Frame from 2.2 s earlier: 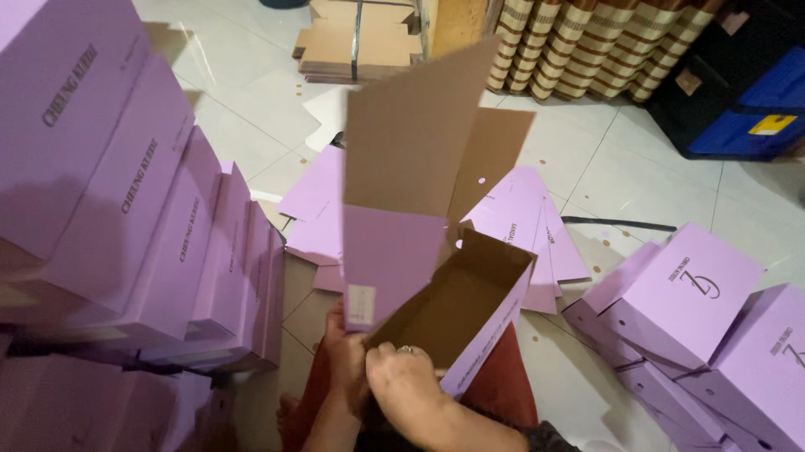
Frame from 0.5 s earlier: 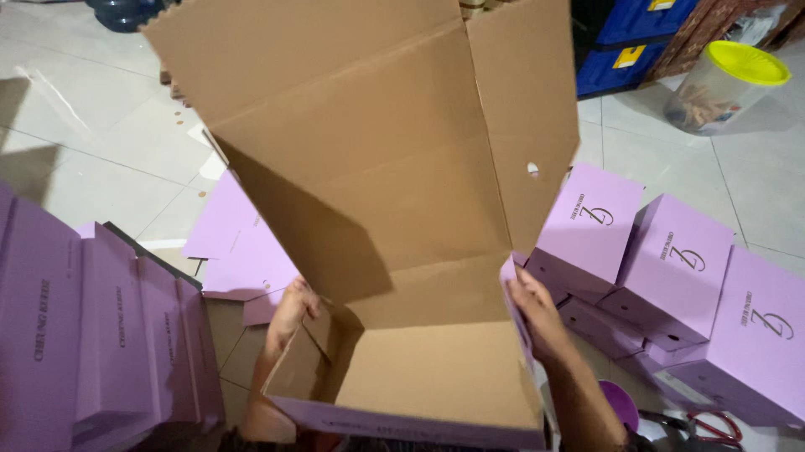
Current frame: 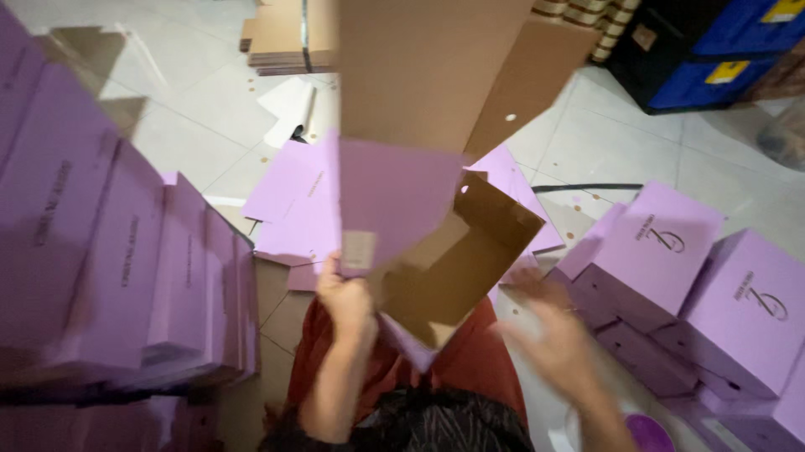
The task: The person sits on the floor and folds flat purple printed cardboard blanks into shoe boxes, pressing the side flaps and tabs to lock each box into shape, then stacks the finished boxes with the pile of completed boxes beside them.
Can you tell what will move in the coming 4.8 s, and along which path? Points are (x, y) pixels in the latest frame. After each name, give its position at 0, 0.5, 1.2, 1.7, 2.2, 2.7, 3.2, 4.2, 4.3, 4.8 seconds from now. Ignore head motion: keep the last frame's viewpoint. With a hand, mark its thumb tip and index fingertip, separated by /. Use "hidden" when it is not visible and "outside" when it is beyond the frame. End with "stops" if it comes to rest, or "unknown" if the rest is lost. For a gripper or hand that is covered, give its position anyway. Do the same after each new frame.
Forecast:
purple cardboard shoe box: (428, 213) (468, 241) (438, 253) (411, 222) (430, 219) (438, 229) (426, 229) stops
left hand: (363, 283)/(356, 247) (409, 309)/(401, 268) (404, 277)/(398, 255) (411, 312)/(404, 311) (411, 322)/(406, 329) (432, 339)/(425, 341) (433, 317)/(430, 317) (429, 305)/(428, 301) stops
right hand: (500, 328)/(510, 289) (435, 347)/(422, 317) (448, 341)/(437, 314) (465, 324)/(453, 302) (459, 337)/(463, 318) (465, 353)/(473, 338) (452, 330)/(464, 319) (456, 313)/(444, 316) (455, 312)/(445, 314) (457, 316)/(449, 321)

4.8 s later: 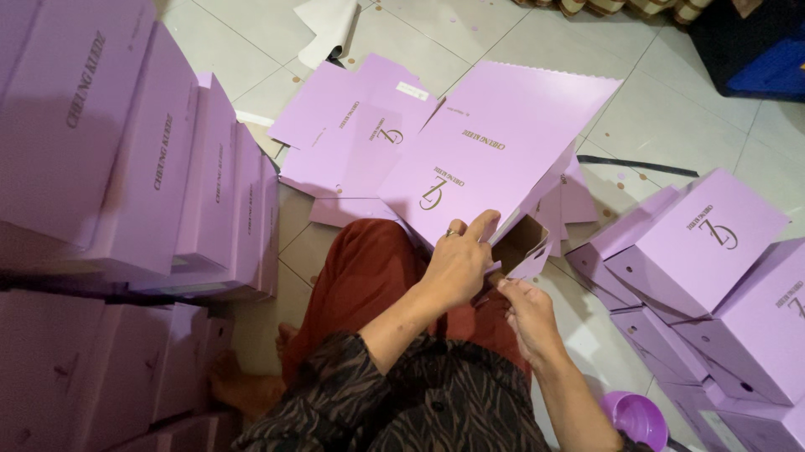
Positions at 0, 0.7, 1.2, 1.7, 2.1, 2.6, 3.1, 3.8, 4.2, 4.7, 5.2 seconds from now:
purple cardboard shoe box: (491, 178) (493, 181) (483, 170) (405, 189) (411, 198) (415, 216) (412, 213) (422, 215) (428, 217) (447, 207) (450, 205)
left hand: (484, 265)/(479, 262) (489, 269)/(482, 262) (479, 229)/(528, 180) (414, 229)/(353, 204) (385, 241)/(305, 244) (386, 273)/(306, 263) (445, 279)/(445, 277) (497, 251)/(495, 256) (498, 239)/(504, 246) (526, 218)/(518, 226) (534, 204)/(524, 210)
right hand: (502, 279)/(491, 283) (494, 283)/(477, 280) (474, 286)/(467, 292) (479, 280)/(474, 287) (492, 281)/(486, 285) (485, 283)/(482, 284) (486, 287)/(481, 290) (526, 258)/(526, 261) (532, 241)/(539, 258) (541, 227)/(557, 238) (549, 212)/(556, 221)

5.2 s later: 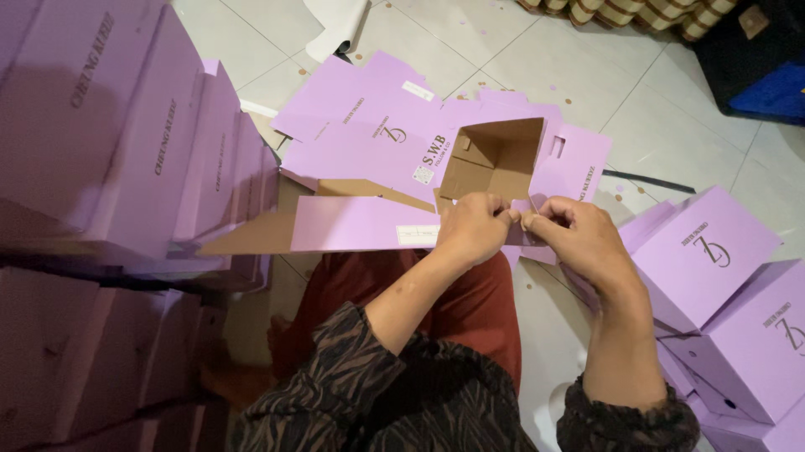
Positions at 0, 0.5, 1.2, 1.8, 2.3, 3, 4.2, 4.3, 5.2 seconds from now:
purple cardboard shoe box: (434, 207) (436, 209) (440, 210) (451, 202) (454, 193) (450, 200) (434, 201) (437, 202) (436, 209)
left hand: (516, 210)/(507, 216) (520, 209)/(507, 220) (526, 207)/(515, 220) (525, 210)/(516, 216) (511, 227)/(512, 228) (513, 229)/(511, 230) (494, 269)/(501, 266) (489, 272)/(503, 268) (480, 302)/(487, 298)
right hand: (529, 220)/(536, 229) (538, 221)/(555, 232) (542, 217)/(557, 229) (540, 220)/(549, 232) (529, 257)/(536, 253) (523, 255)/(532, 254) (525, 301)/(521, 300) (524, 307)/(519, 304) (517, 315)/(521, 305)

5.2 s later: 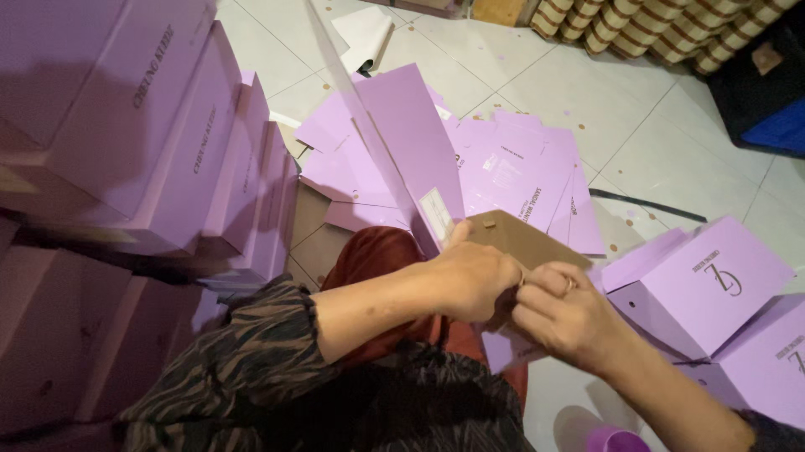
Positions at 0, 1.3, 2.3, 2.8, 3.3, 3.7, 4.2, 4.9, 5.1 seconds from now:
purple cardboard shoe box: (450, 220) (551, 242) (586, 241) (591, 243) (583, 238) (519, 265) (483, 255) (458, 197) (476, 202)
left hand: (488, 307)/(494, 305) (494, 427)/(488, 420) (504, 416)/(528, 407) (518, 409)/(548, 399) (503, 420)/(512, 414) (480, 405)/(476, 395) (448, 403)/(445, 396) (397, 325)/(395, 321) (388, 310)/(391, 311)
right hand: (522, 321)/(526, 311) (522, 428)/(500, 406) (490, 408)/(476, 394) (480, 401)/(469, 388) (484, 390)/(475, 379) (515, 412)/(510, 402) (534, 366)/(523, 349) (683, 240)/(592, 221) (641, 239)/(580, 237)

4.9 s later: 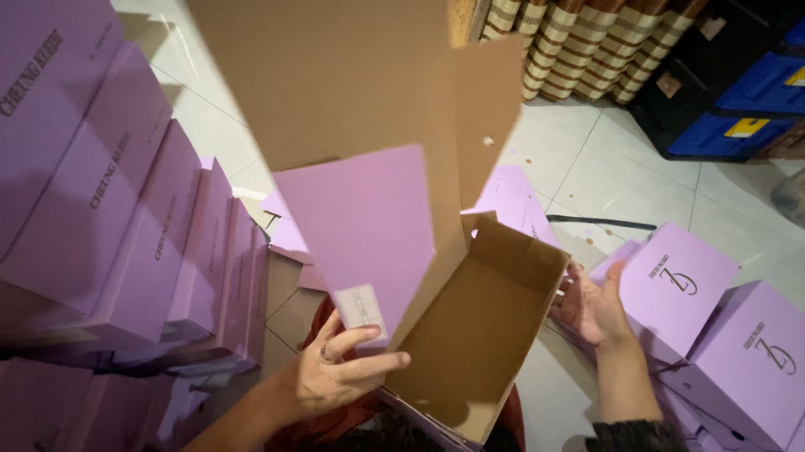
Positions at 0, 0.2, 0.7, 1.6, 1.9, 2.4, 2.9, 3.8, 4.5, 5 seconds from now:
purple cardboard shoe box: (421, 251) (439, 253) (429, 235) (422, 289) (377, 322) (380, 345) (376, 354) (455, 234) (355, 258) (409, 251)
left hand: (381, 385)/(379, 382) (371, 372)/(374, 373) (415, 361)/(415, 328) (362, 404)/(341, 367) (367, 361)/(334, 372) outside/(435, 356) outside/(458, 380) (433, 421)/(470, 362) (454, 325)/(451, 319) (452, 330)/(442, 320)
right hand: (625, 259)/(547, 253) (592, 264)/(542, 269) (505, 371)/(512, 328) (489, 414)/(495, 373) (480, 435)/(481, 398) (500, 436)/(510, 404) (473, 408)/(492, 388) (508, 322)/(488, 312) (439, 357)/(453, 289) (462, 344)/(460, 334)

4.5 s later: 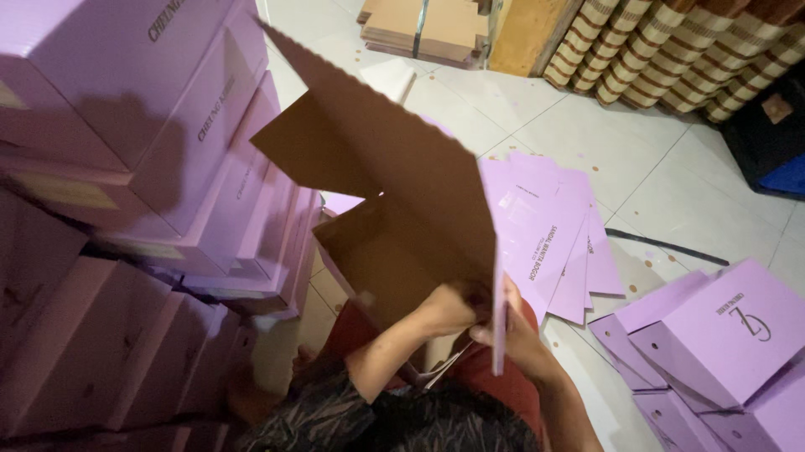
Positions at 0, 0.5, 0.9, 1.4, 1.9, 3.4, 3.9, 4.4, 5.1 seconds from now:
purple cardboard shoe box: (409, 226) (461, 229) (474, 229) (476, 240) (459, 249) (478, 251) (460, 250) (472, 248) (457, 220)
left hand: (494, 308)/(490, 303) (490, 313)/(481, 303) (487, 317)/(477, 317) (482, 329)/(478, 326) (483, 338)/(484, 337) (485, 341)/(487, 344) (486, 337)/(483, 339) (492, 344)/(490, 340) (494, 314)/(492, 295)
right hand: (474, 334)/(499, 274) (498, 328)/(497, 319) (496, 333)/(490, 330) (499, 348)/(486, 337) (499, 355)/(501, 341) (491, 345)/(493, 329) (492, 347)/(507, 330) (501, 353)/(504, 343) (513, 327)/(504, 313)

